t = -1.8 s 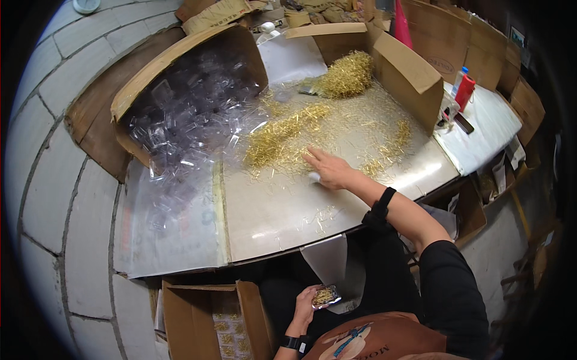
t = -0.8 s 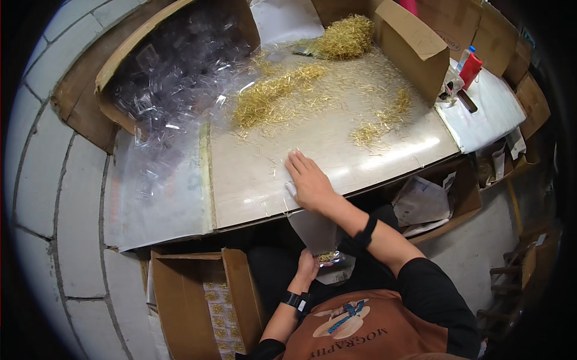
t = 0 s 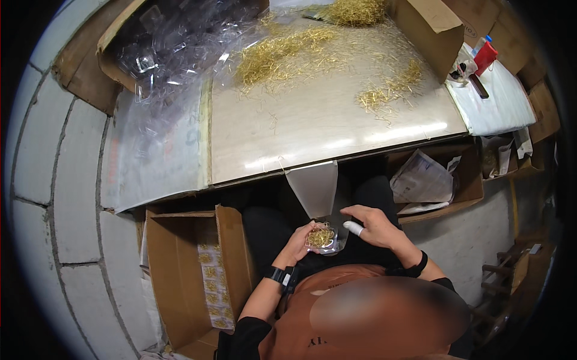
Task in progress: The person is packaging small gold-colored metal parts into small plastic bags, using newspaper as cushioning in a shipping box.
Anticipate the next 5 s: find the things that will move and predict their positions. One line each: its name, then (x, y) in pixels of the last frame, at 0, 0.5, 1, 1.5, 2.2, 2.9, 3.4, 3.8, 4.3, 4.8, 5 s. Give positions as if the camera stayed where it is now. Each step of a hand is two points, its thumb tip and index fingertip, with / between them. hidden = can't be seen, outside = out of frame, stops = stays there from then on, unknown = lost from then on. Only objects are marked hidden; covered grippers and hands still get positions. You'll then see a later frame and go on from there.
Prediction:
small clear plastic box: (322, 237) (313, 206) (312, 206) (309, 201) (322, 191) (308, 211) (320, 194) (327, 197) (326, 202) (325, 206) (334, 200)
left hand: (313, 221)/(325, 226) (294, 186)/(315, 187) (303, 196)/(313, 182) (299, 191)/(311, 180) (307, 188)/(315, 177) (295, 185)/(314, 182) (305, 185)/(313, 177) (309, 188)/(320, 179) (317, 193)/(326, 183) (316, 192)/(327, 186) (321, 188)/(333, 183)
right hand: (352, 225)/(344, 211) (327, 219)/(317, 193) (323, 213)/(319, 181) (318, 200)/(313, 177) (346, 199)/(344, 175) (318, 217)/(308, 198) (338, 191)/(335, 166) (343, 206)/(340, 175) (339, 215)/(336, 199) (341, 204)/(339, 191) (341, 211)/(341, 193)

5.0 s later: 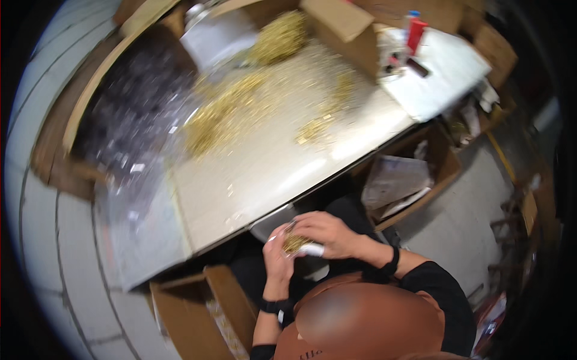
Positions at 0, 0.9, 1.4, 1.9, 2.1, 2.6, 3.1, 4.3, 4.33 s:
small clear plastic box: (295, 242) (283, 245) (291, 235) (292, 247) (291, 248) (292, 249) (284, 250) (289, 248) (288, 247)
left hand: (280, 235)/(290, 227) (280, 237)/(281, 224) (273, 230)/(284, 222) (277, 240)/(286, 233) (278, 241)/(285, 233) (279, 243)/(285, 234) (274, 244)/(279, 236) (282, 245)/(285, 237) (281, 245)/(284, 236)
right hand: (303, 249)/(296, 236) (285, 242)/(286, 236) (307, 232)/(301, 221) (292, 233)/(284, 227) (290, 236)/(282, 228) (291, 240)/(284, 221) (301, 262)/(292, 258) (304, 257)/(298, 254) (302, 254)/(297, 251)

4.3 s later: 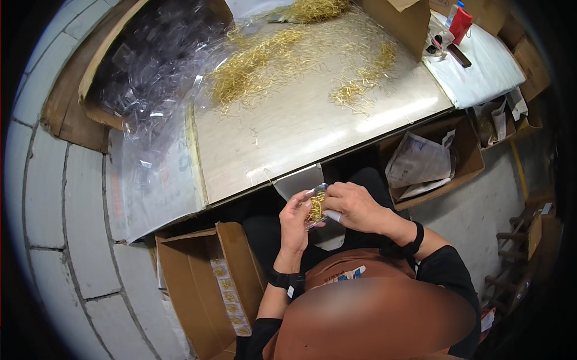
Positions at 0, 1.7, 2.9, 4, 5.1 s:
small clear plastic box: (316, 206) (302, 217) (286, 209) hidden (186, 225)
left hand: (309, 202)/(313, 194) (288, 197)/(300, 186) (276, 196)/(285, 189) (210, 228)/(235, 197) (178, 219)/(190, 209)
right hand: (330, 216)/(325, 212) (312, 223)/(301, 204) (313, 220)/(294, 205) (222, 245)/(199, 220) (314, 191)/(303, 179)

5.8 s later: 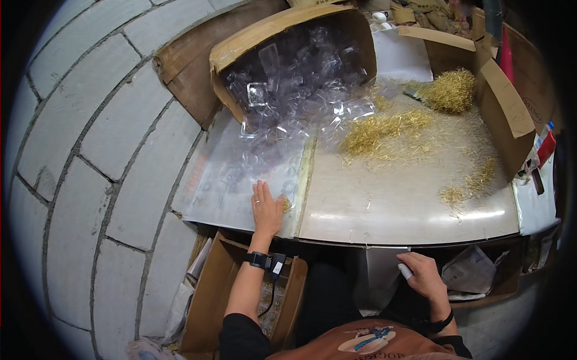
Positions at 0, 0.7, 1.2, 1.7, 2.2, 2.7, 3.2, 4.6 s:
small clear plastic box: (284, 205) hidden hidden (269, 205) stops
small clear plastic box: hidden hidden hidden hidden (249, 174) (340, 198) (349, 209) (353, 295)
small clear plastic box: hidden hidden hidden hidden (251, 173) (342, 196) (358, 209) (339, 197)
small clump of gold pins: (468, 186) (468, 186) (445, 186) (445, 177) (453, 173) (468, 180) stops
left hand: (280, 197)/(263, 184) (289, 198)/(275, 183) (282, 193)/(264, 183) (237, 185)/(233, 181) (269, 183)/(267, 181) (351, 212)/(341, 214) (349, 215)/(342, 200) (345, 285)/(346, 285)
right hand: (403, 268)/(401, 258) (440, 243)/(441, 231) (440, 200)/(433, 184) (453, 153)/(450, 152) (444, 145)/(443, 142) (410, 201)/(406, 198) (365, 200)/(365, 197) (408, 168)/(409, 166)

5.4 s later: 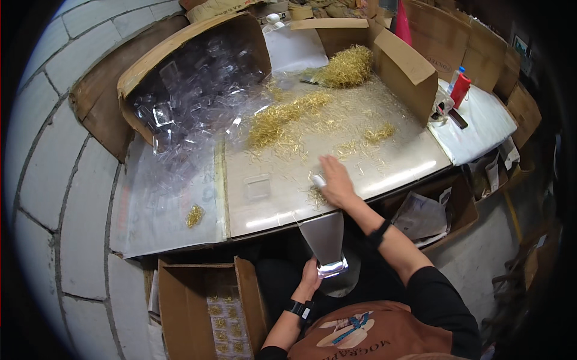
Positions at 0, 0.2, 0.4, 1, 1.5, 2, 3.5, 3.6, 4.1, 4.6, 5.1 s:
small clump of gold pins: (379, 134) (379, 134) (379, 134) (379, 134) (379, 134) (379, 134) (379, 134) (379, 134) (379, 134) (379, 134) (349, 158)
left hand: (315, 253)/(327, 254) (314, 254)/(325, 254) (314, 253)/(331, 254) (321, 262)/(333, 262) (317, 261)/(324, 259) (319, 265)/(320, 259) (315, 252)/(327, 250) (316, 252)/(328, 251) (316, 255)/(332, 254) (317, 260)/(330, 258) (321, 259)/(335, 259)
right hand: (318, 177)/(324, 159) (302, 199)/(302, 178) (325, 236)/(315, 215) (354, 186)/(346, 174) (336, 170)/(323, 163) (316, 197)/(302, 185) (328, 239)/(318, 224) (339, 232)/(328, 221) (361, 240)/(355, 234) (333, 213)/(322, 197) (348, 184)/(337, 170)

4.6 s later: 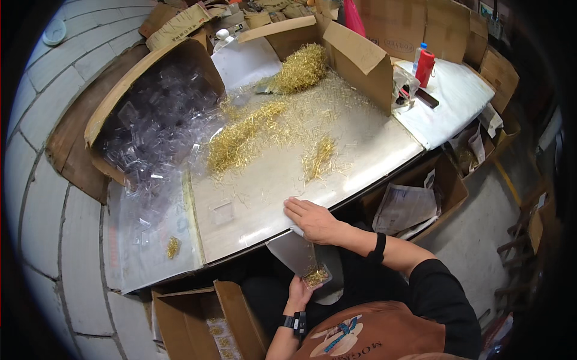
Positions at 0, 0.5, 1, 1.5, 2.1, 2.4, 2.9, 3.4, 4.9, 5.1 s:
small clear plastic box: (316, 277) (320, 277) (322, 276) (316, 275) (317, 276) (317, 282) (315, 277) (315, 281) (292, 264) (295, 263)
small clump of gold pins: (319, 157) (296, 170) (265, 155) (265, 189) (271, 190) (274, 190) (277, 183) (286, 137) (346, 131) (346, 131)
left hand: (300, 269)/(314, 265) (304, 268)/(319, 265) (305, 266)/(319, 263) (298, 266)/(311, 262) (302, 271)/(316, 267) (303, 273)/(316, 270) (300, 271)/(314, 268) (301, 271)/(315, 269) (277, 257)/(285, 250) (279, 257)/(287, 250)
right hand: (301, 223)/(287, 210) (310, 192)/(296, 180) (284, 145)/(287, 140) (282, 180)/(286, 177) (280, 181)/(285, 179) (283, 181)/(285, 179) (285, 177)/(288, 176) (305, 124)/(305, 120) (306, 271)/(297, 253) (308, 270)/(301, 247)

